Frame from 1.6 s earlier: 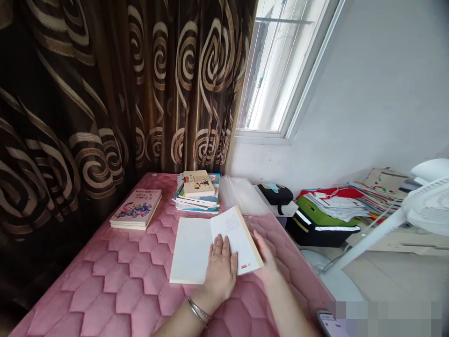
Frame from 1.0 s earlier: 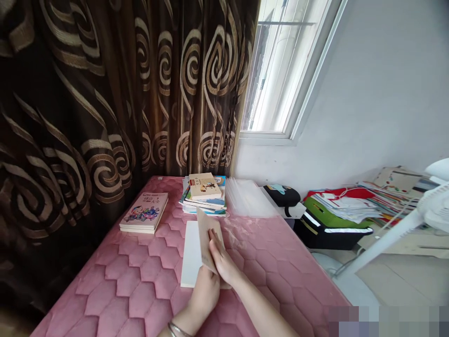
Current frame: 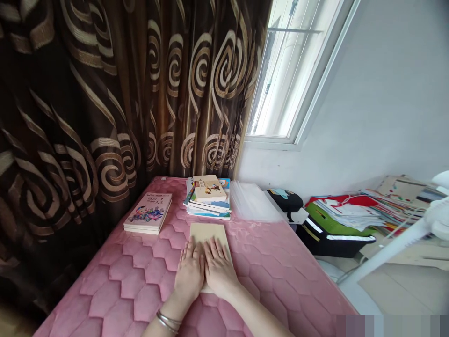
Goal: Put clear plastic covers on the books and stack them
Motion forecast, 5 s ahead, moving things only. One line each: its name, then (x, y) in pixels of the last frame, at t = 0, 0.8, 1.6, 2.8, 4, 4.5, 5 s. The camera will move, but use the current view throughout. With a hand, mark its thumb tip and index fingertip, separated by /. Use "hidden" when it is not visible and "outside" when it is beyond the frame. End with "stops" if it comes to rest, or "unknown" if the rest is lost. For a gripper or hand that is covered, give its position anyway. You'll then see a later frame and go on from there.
beige illustrated paperback book: (208, 253) (212, 256) (210, 253) (213, 255) (215, 249) (215, 247) (218, 253)
left hand: (199, 258)/(201, 244) (196, 264)/(196, 246) (197, 260)/(198, 243) (197, 259)/(199, 243) (205, 256)/(199, 254) (234, 265)/(233, 256) (240, 275)/(239, 262)
right hand: (205, 262)/(205, 243) (192, 232)/(189, 225) (213, 268)/(214, 249) (205, 233)/(205, 223) (213, 260)/(212, 243) (247, 240)/(223, 237) (232, 243)/(228, 244)

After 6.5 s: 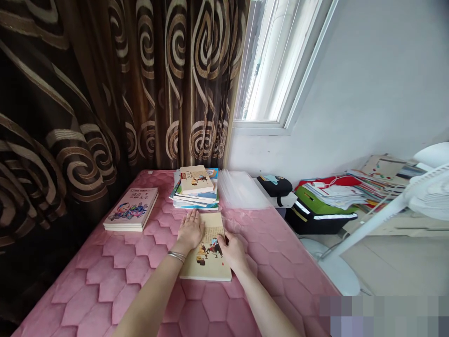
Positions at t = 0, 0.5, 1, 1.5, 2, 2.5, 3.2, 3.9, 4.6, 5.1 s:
left hand: (202, 223)/(197, 212) (195, 234)/(193, 219) (195, 232)/(193, 219) (191, 238)/(191, 225) (190, 245)/(192, 233) (188, 244)/(192, 232) (197, 267)/(206, 258) (193, 276)/(196, 271) (182, 276)/(190, 269) (196, 281)/(201, 267)
right hand: (220, 235)/(217, 233) (206, 235)/(207, 221) (208, 221)/(215, 212) (220, 246)/(219, 232) (219, 245)/(219, 231) (220, 246)/(219, 231) (210, 261)/(208, 253) (212, 274)/(211, 274) (229, 276)/(220, 271) (211, 282)/(212, 270)

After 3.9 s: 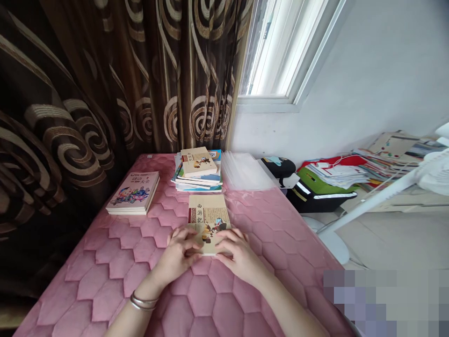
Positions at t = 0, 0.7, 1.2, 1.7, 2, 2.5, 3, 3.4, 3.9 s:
left hand: (199, 254)/(202, 249) (189, 255)/(196, 248) (202, 259)/(207, 246) (203, 255)/(209, 248) (195, 255)/(198, 247) (189, 255)/(198, 245) (206, 255)/(210, 249) (205, 254)/(209, 253) (189, 255)/(196, 249)
right hand: (218, 252)/(216, 252) (235, 253)/(225, 249) (217, 259)/(218, 249) (210, 254)/(210, 246) (226, 254)/(221, 250) (236, 252)/(225, 247) (216, 257)/(214, 248) (214, 256)/(213, 249) (234, 255)/(225, 248)

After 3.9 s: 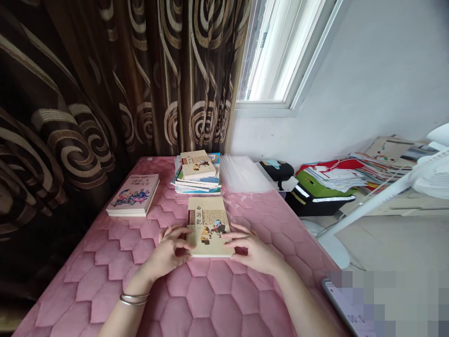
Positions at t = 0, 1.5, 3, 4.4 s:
beige illustrated paperback book: (208, 226) (209, 228) (208, 219) (208, 216)
left hand: (187, 257)/(195, 250) (193, 260)/(195, 245) (181, 230)/(177, 213) (202, 232)/(207, 232)
right hand: (232, 257)/(223, 250) (204, 210)/(205, 200) (234, 215)/(235, 218) (212, 234)/(214, 235)

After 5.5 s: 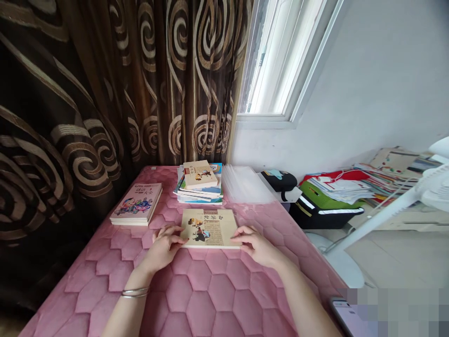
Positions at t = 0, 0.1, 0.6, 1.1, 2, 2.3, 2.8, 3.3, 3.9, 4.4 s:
beige illustrated paperback book: (209, 227) (209, 228) (210, 227) (209, 228) (209, 227) (208, 227) (209, 228) (209, 228) (210, 228) (210, 238)
left hand: (180, 243)/(188, 244) (183, 243)/(189, 244) (203, 244)/(206, 247) (184, 244)/(188, 242) (200, 246)/(201, 243) (205, 245)/(206, 246) (183, 245)/(187, 240) (181, 244)/(185, 241) (192, 244)/(195, 236) (177, 235)/(180, 225)
right hand: (241, 245)/(230, 242) (234, 246)/(228, 242) (208, 245)/(210, 244) (231, 244)/(227, 244) (214, 245)/(216, 240) (211, 243)/(212, 240) (239, 244)/(229, 242) (239, 243)/(229, 239) (208, 213)/(209, 210) (217, 223)/(224, 225)

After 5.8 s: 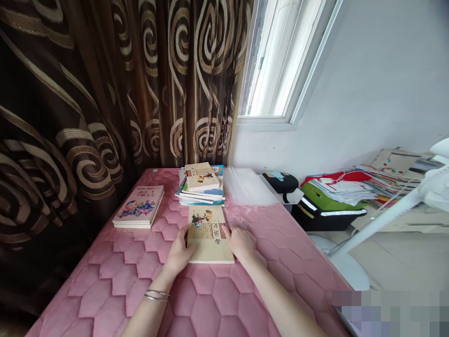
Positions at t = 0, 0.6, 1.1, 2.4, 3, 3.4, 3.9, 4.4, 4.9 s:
left hand: (192, 246)/(193, 225) (206, 263)/(209, 259) (196, 262)/(197, 258) (202, 261)/(206, 263) (187, 263)/(193, 257) (202, 265)/(207, 260) (200, 263)/(206, 260) (187, 264)/(196, 255) (195, 265)/(196, 254)
right hand: (224, 226)/(229, 234) (211, 265)/(212, 258) (225, 261)/(219, 259) (213, 262)/(213, 259) (230, 260)/(219, 258) (217, 266)/(214, 259) (216, 261)/(211, 260) (230, 261)/(219, 258) (209, 221)/(205, 216)

